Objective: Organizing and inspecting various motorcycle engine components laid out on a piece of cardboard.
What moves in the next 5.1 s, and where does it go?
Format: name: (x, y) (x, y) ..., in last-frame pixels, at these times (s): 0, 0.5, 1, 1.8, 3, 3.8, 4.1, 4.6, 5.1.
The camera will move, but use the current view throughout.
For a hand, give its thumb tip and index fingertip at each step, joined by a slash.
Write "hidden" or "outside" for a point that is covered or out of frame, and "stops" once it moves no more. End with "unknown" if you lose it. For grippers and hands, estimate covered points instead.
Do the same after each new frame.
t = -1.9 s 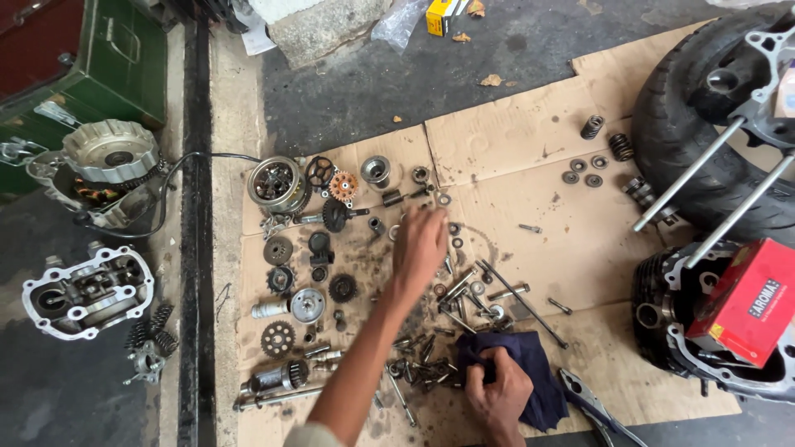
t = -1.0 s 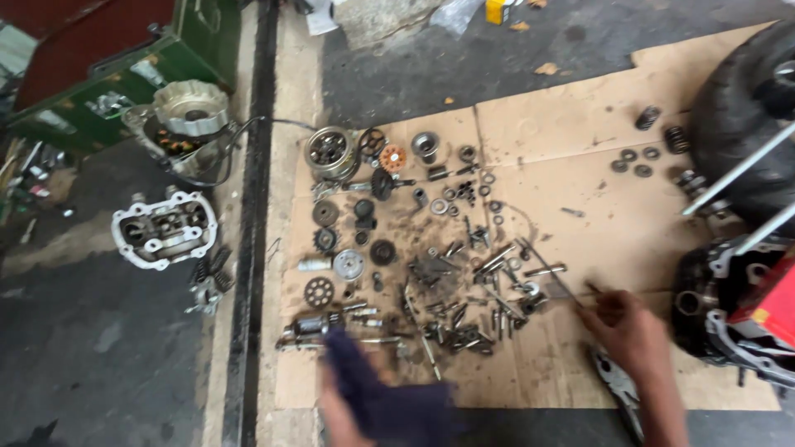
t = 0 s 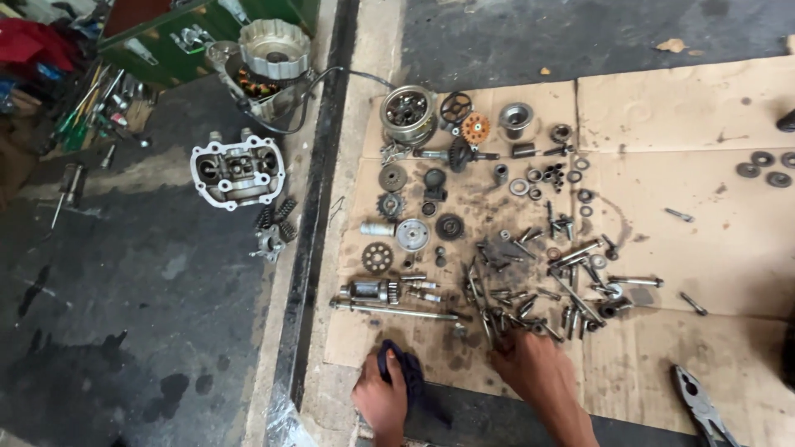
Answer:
dark blue cloth: (406, 379) (413, 379) (415, 364) (417, 379) (424, 389) stops
long dark metal rod: (486, 300) (498, 307) (383, 351) (387, 320) stops
long silver metal rod: (479, 310) (490, 318) (378, 345) (381, 323) stops
left hand: (389, 354)/(381, 364) (398, 359)/(386, 355) (381, 353)/(388, 344) (403, 336)/(399, 324) (411, 354)/(396, 345) stops
right hand: (493, 356)/(503, 352) (500, 358)/(508, 366) (406, 412)/(411, 409) (464, 339)/(488, 335) (496, 304)/(498, 290) (500, 316)/(500, 303) (503, 321)/(497, 318) (506, 326)/(515, 331) (462, 296)/(464, 293)

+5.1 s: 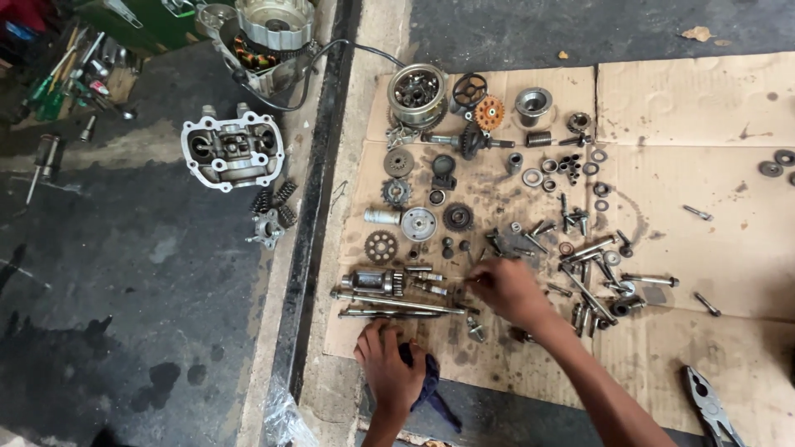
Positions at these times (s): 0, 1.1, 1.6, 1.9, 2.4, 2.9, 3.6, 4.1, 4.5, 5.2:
small dark nut: hidden (515, 295) (590, 285) (616, 283) (573, 255) (463, 238) hidden hidden hidden hidden
right hand: (470, 289)/(472, 285) (523, 310)/(521, 299) (589, 302)/(601, 292) (619, 300)/(622, 283) (582, 269)/(572, 260) (467, 243)/(467, 234) (580, 293)/(575, 279) (551, 333)/(540, 319) (541, 344)/(522, 333) (636, 295)/(622, 288)

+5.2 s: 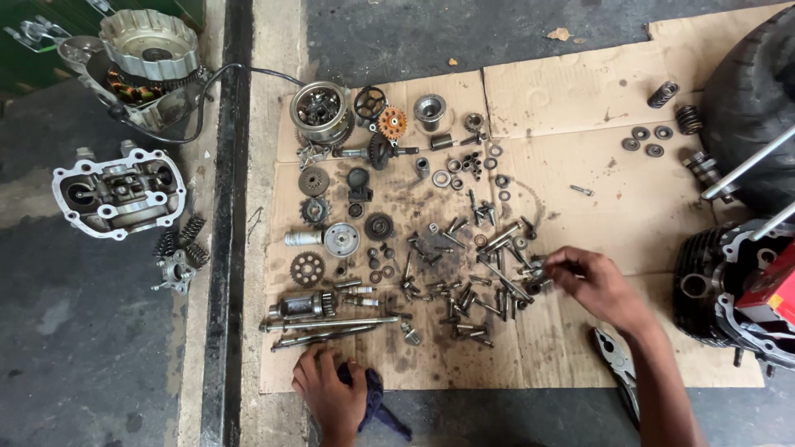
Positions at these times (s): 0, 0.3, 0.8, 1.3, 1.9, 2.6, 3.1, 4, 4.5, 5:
wide silver washer: (539, 270) (539, 270) hidden hidden hidden (591, 249) (578, 283) (584, 263) (475, 269) (379, 275)
right hand: (549, 275)/(538, 270) (528, 313)/(519, 300) (555, 272)/(550, 259) (536, 250)/(538, 242) (556, 268)/(551, 262) (590, 262)/(581, 252) (558, 293)/(560, 281) (580, 252)/(573, 245) (405, 270)/(397, 263) (376, 257)/(369, 260)

